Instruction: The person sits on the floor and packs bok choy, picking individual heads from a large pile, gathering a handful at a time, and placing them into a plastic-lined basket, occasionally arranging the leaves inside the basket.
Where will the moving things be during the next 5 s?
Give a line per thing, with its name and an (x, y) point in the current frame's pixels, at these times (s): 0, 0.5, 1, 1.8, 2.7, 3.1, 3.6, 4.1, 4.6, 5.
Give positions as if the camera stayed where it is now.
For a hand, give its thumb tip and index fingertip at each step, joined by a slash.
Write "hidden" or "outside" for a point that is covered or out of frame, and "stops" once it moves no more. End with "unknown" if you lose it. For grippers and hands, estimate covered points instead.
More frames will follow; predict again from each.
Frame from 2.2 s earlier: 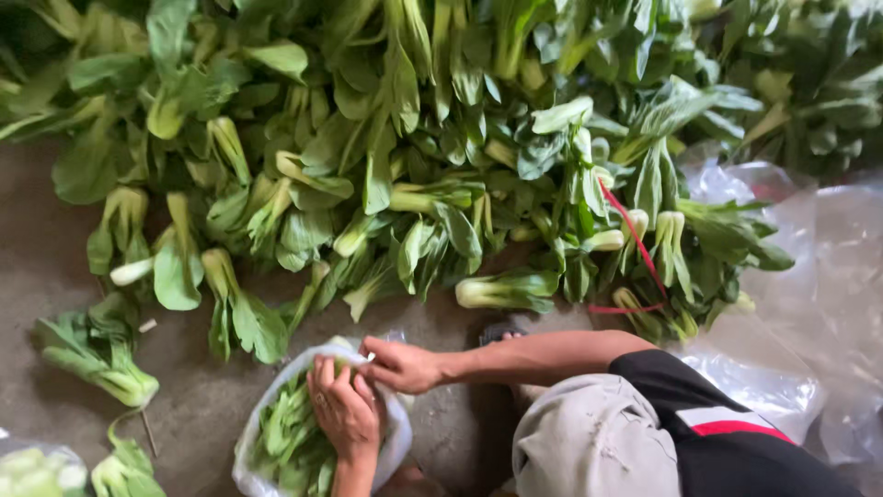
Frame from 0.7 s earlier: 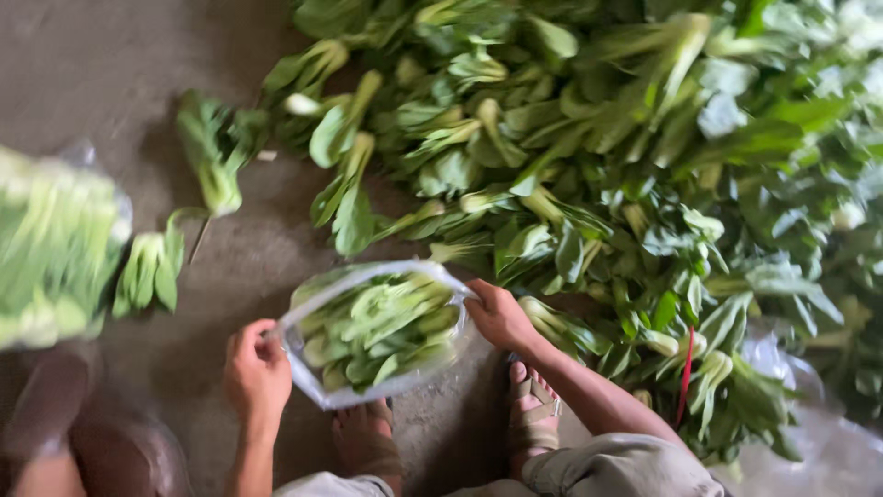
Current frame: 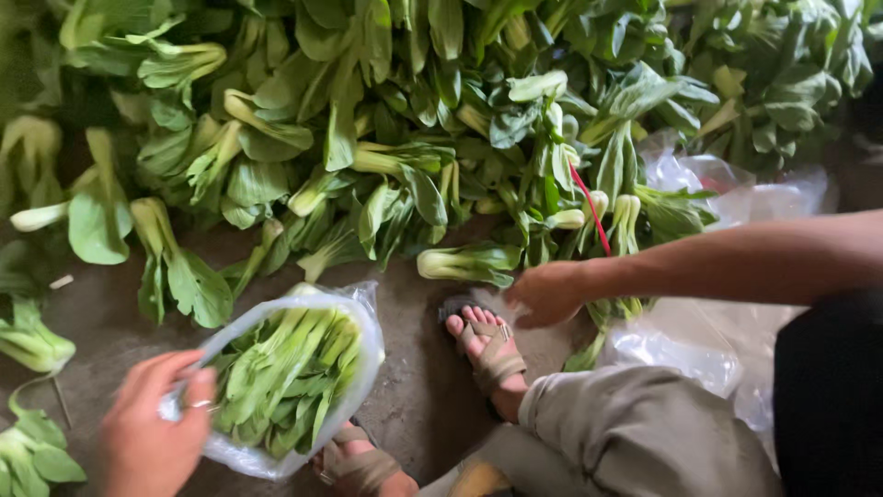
clear plastic bag of bok choy: (283, 380) (247, 387) stops
bok choy head with round white base: hidden hidden (378, 150) (289, 280) (330, 327) (340, 318) (336, 336) (339, 333) (334, 322) (283, 346)
bok choy head with pale green stalks: hidden hidden hidden hidden hidden hidden (398, 189) (431, 185) (356, 281) (314, 315)
left hand: (208, 378)/(198, 359) (372, 324)/(364, 326) (360, 292)/(341, 309) (287, 286)/(271, 257) (366, 305)/(355, 309) (371, 297)/(363, 304) (349, 313)/(342, 286) (358, 309)/(352, 282) (375, 310)/(321, 253) (348, 325)/(341, 313)
right hand: (506, 325)/(507, 309) (360, 181)/(355, 133) (375, 172)/(385, 125) (345, 321)/(338, 295) (326, 134)/(285, 92) (319, 57)/(276, 47) (448, 249)/(397, 232) (421, 153)/(450, 160) (373, 315)/(364, 234) (388, 302)/(342, 250)

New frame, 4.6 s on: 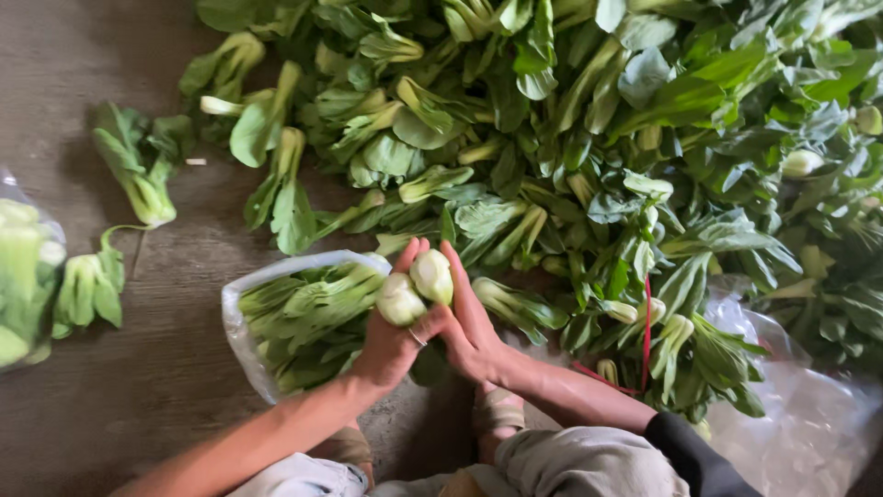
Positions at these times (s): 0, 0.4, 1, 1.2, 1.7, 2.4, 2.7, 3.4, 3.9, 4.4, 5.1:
bok choy head with round white base: (400, 304) (347, 303) (375, 333) (377, 324) (383, 309) (358, 286) (347, 294) (258, 334) (325, 282) (342, 314) (460, 338)
bok choy head with pale green stalks: (433, 279) (382, 290) (412, 331) (412, 321) (424, 301) (387, 269) (374, 277) (293, 312) (358, 262) (363, 280) (462, 295)
plump bok choy head: hidden hidden (549, 209) (547, 207) (483, 283) (424, 267) (410, 274) (349, 296) (409, 250) (399, 248) (444, 250)
bok choy head with thick pale base: hidden hidden hidden hidden hidden hidden hidden outside (436, 204) (428, 211) (426, 211)
left hand: (441, 310)/(415, 243) (406, 313)/(402, 301) (427, 357)/(418, 325) (431, 349)/(424, 312) (444, 330)/(426, 251) (423, 299)/(401, 261) (409, 308)/(396, 272) (350, 303)/(322, 263) (419, 280)/(392, 241) (418, 301)/(358, 236) (233, 318)/(280, 260)
right hand: (434, 314)/(455, 245) (458, 307)/(437, 248) (580, 180)/(592, 186) (539, 195)/(575, 195) (501, 302)/(497, 257) (420, 317)/(436, 254) (424, 343)/(426, 262) outside (434, 244)/(452, 175) (403, 308)/(439, 213) (405, 320)/(424, 207)

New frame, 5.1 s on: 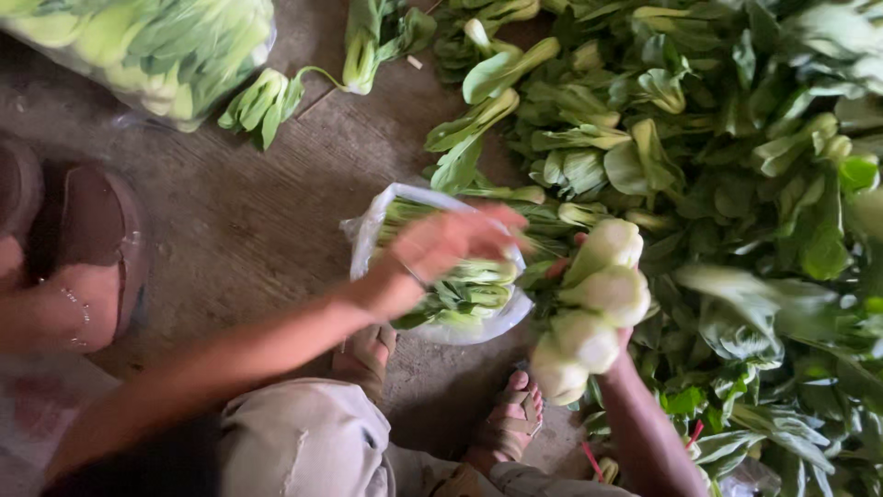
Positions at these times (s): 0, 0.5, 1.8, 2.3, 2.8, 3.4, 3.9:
clear plastic bag of bok choy: (441, 269) (431, 266) (413, 295) (450, 273) (493, 286) (510, 282) (521, 280)
bok choy head with round white base: (557, 373) (377, 301) hidden hidden hidden hidden hidden
bok choy head with pale green stalks: (585, 340) (374, 281) hidden hidden hidden hidden hidden
plump bok choy head: (610, 295) (375, 255) hidden hidden hidden hidden hidden
bok choy head with thick pale base: (607, 250) (383, 226) hidden hidden hidden hidden hidden
left hand: (452, 234)/(493, 209) (356, 223)/(364, 224) (331, 339)/(330, 345) (412, 257)/(402, 234) (517, 320)/(514, 286) (433, 260)/(449, 224) (454, 243)/(461, 216)
right hand: (521, 324)/(598, 243) (402, 308)/(401, 217) (346, 327)/(363, 249) (395, 318)/(408, 247) (499, 324)/(506, 287) (487, 335)/(520, 253) (488, 324)/(533, 247)

